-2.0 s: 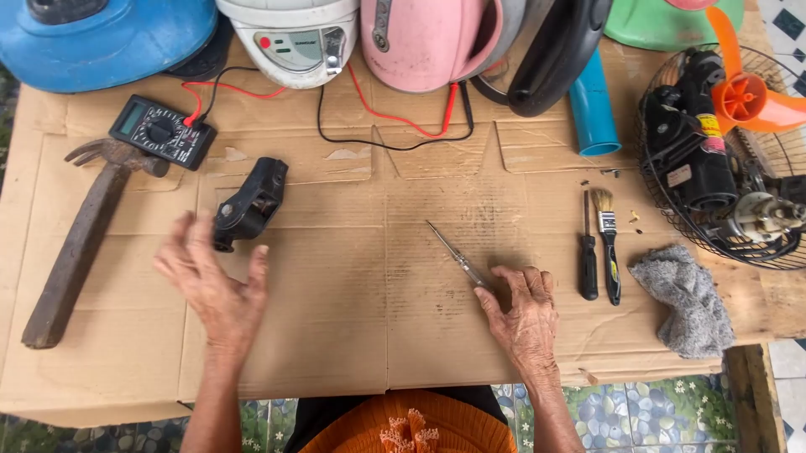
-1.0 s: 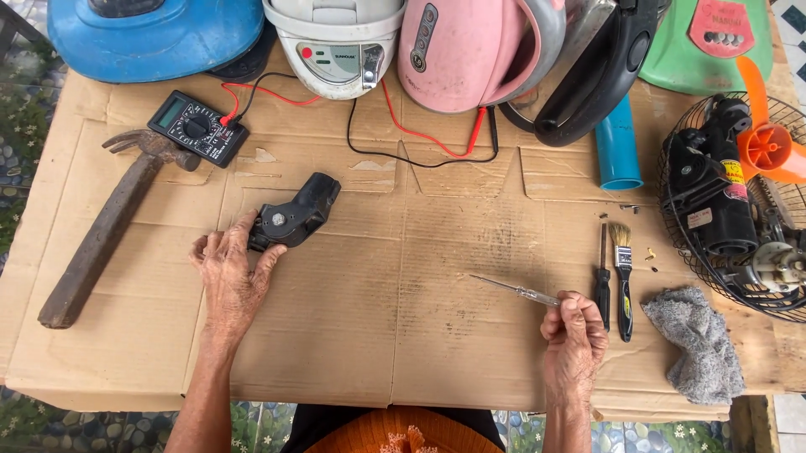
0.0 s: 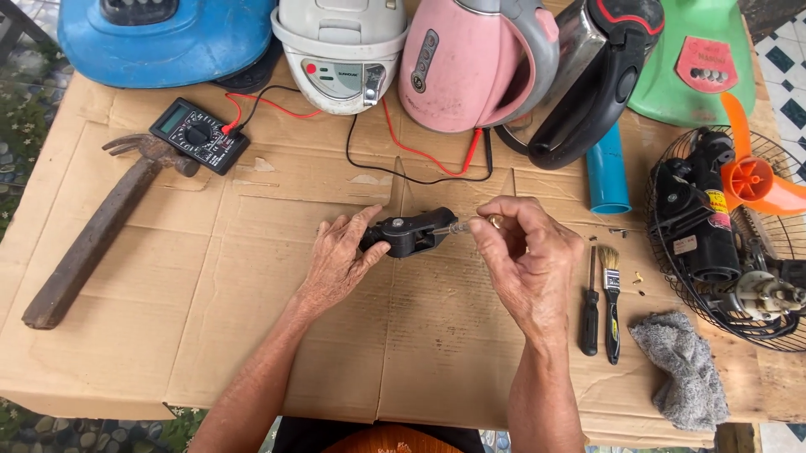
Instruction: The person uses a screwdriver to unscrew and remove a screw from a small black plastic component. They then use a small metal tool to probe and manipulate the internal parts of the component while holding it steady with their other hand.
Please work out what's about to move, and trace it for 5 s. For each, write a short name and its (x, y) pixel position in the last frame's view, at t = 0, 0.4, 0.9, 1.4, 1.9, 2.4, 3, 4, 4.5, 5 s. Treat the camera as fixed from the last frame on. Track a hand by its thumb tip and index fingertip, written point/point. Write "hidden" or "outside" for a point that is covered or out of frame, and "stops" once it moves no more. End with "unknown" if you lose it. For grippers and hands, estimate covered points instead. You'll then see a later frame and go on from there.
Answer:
clear-handled tester screwdriver: (463, 228) (442, 224) (437, 220) (485, 201) (481, 216) (480, 225) (484, 219) (474, 233) (441, 239) (441, 233)
left hand: (390, 243)/(380, 202) (387, 242)/(379, 204) (384, 239)/(377, 203) (378, 240)/(373, 204) (378, 242)/(372, 203) (379, 241)/(374, 204) (381, 246)/(375, 208) (388, 250)/(385, 214) (392, 252)/(388, 216) (385, 265)/(366, 228)
right hand: (472, 219)/(478, 212) (440, 218)/(448, 213) (438, 212)/(441, 209) (494, 186)/(499, 182) (490, 204)/(494, 200) (492, 230)/(493, 217) (499, 219)/(497, 208) (497, 228)/(497, 223) (448, 238)/(449, 231) (452, 233)/(452, 228)

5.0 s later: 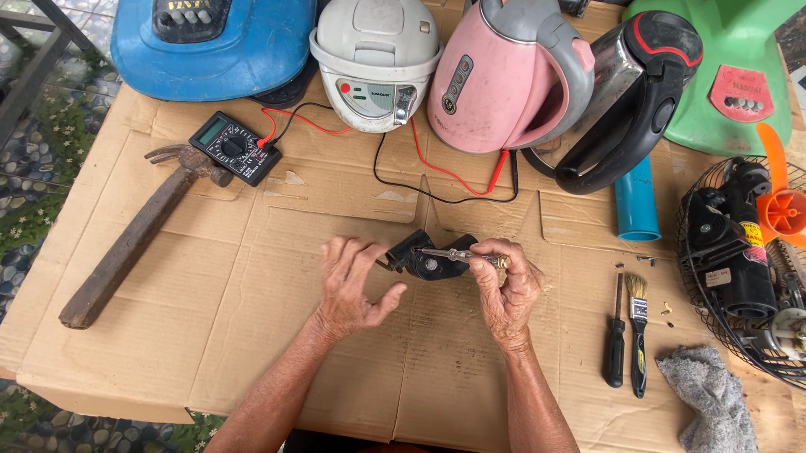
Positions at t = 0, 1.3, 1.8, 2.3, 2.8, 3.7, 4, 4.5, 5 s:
clear-handled tester screwdriver: (463, 255) (470, 257) (463, 262) (463, 263) (460, 260) (437, 259) (431, 248) (434, 248) (464, 257)
thin metal probe tool: (382, 263) (373, 233) stops
left hand: (405, 283)/(388, 246) (394, 260)/(386, 236) (396, 264)/(389, 237) (398, 268)/(389, 242) (398, 267)/(389, 243) (396, 261)/(391, 237) (395, 263)/(390, 238) (395, 263)/(387, 241) (392, 272)/(389, 242)
right hand: (475, 257)/(475, 251) (490, 255)/(488, 251) (480, 258)/(481, 255) (477, 260)/(479, 258) (469, 258)/(477, 255) (434, 261)/(434, 253) (420, 244)/(428, 234) (434, 246)/(451, 232) (477, 264)/(513, 247)

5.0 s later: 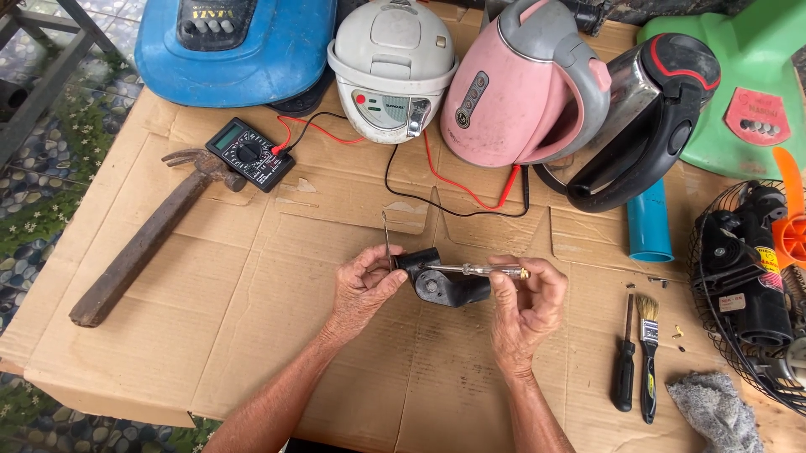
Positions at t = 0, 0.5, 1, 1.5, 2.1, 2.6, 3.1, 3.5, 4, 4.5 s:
clear-handled tester screwdriver: (476, 269) (460, 288) (455, 291) (479, 275) (470, 277) (450, 273) (448, 276) (448, 282) (462, 270) (465, 273)
right hand: (489, 277)/(526, 261) (461, 296)/(494, 291) (457, 304)/(475, 298) (500, 284)/(519, 270) (487, 284)/(502, 268) (453, 280)/(469, 266) (452, 294)/(471, 278) (444, 296)/(460, 286) (483, 278)/(485, 266) (481, 283)/(505, 263)

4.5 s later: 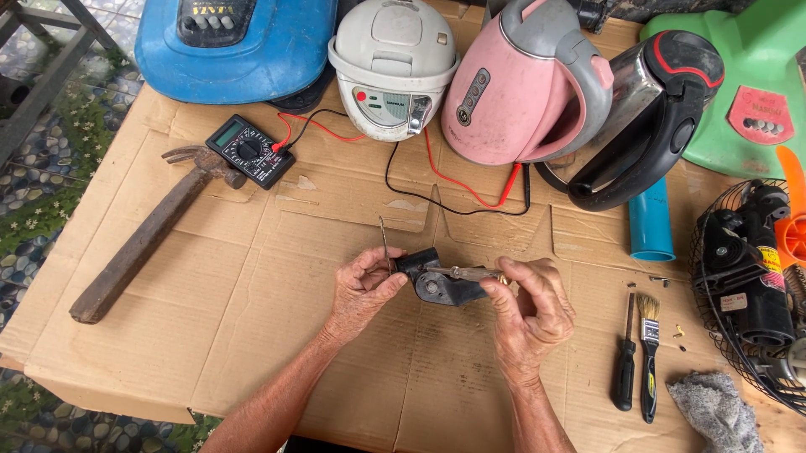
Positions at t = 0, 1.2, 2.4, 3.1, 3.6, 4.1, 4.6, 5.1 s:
clear-handled tester screwdriver: (463, 273) (451, 285) (450, 283) (454, 277) (455, 277) (453, 278) (460, 273) (464, 272)
right hand: (480, 283)/(504, 263) (448, 294)/(489, 284) (460, 295)/(469, 288) (467, 288)/(477, 282) (461, 288)/(475, 281) (462, 291)/(464, 285) (479, 284)/(491, 270) (479, 280)/(492, 270)

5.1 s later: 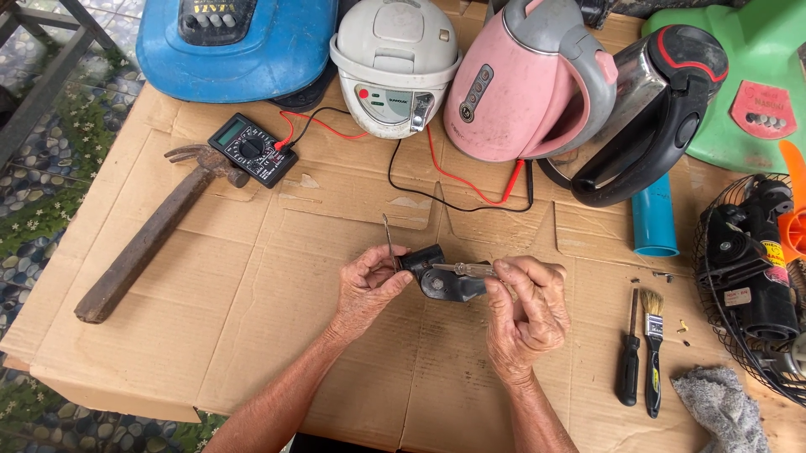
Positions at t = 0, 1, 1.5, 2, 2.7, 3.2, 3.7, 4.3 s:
right hand: (482, 277)/(496, 267) (474, 290)/(483, 275) (488, 278)/(496, 267) (472, 289)/(514, 278) (465, 291)/(482, 276) (474, 288)/(487, 270) (478, 286)/(491, 267) (473, 283)/(481, 266)

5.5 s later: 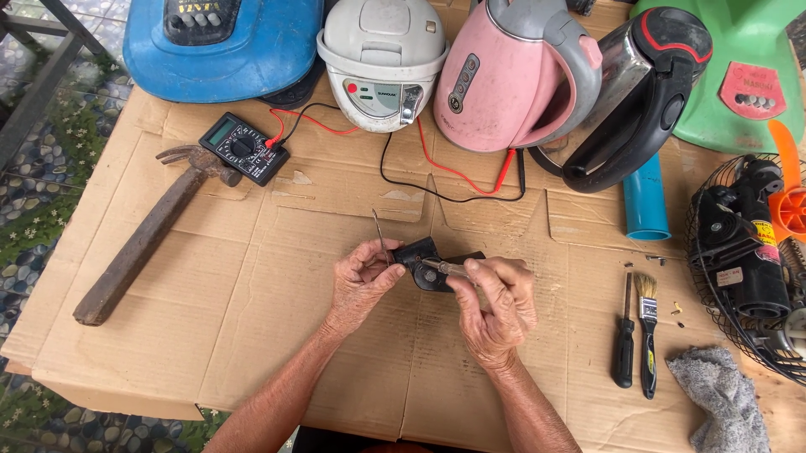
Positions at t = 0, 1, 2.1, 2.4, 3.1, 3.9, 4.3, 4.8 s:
right hand: (452, 276)/(469, 265) (472, 272)/(472, 259) (460, 276)/(477, 260) (466, 270)/(480, 247) (461, 272)/(475, 257) (466, 267)/(477, 252) (466, 280)/(470, 263) (467, 271)/(482, 254)

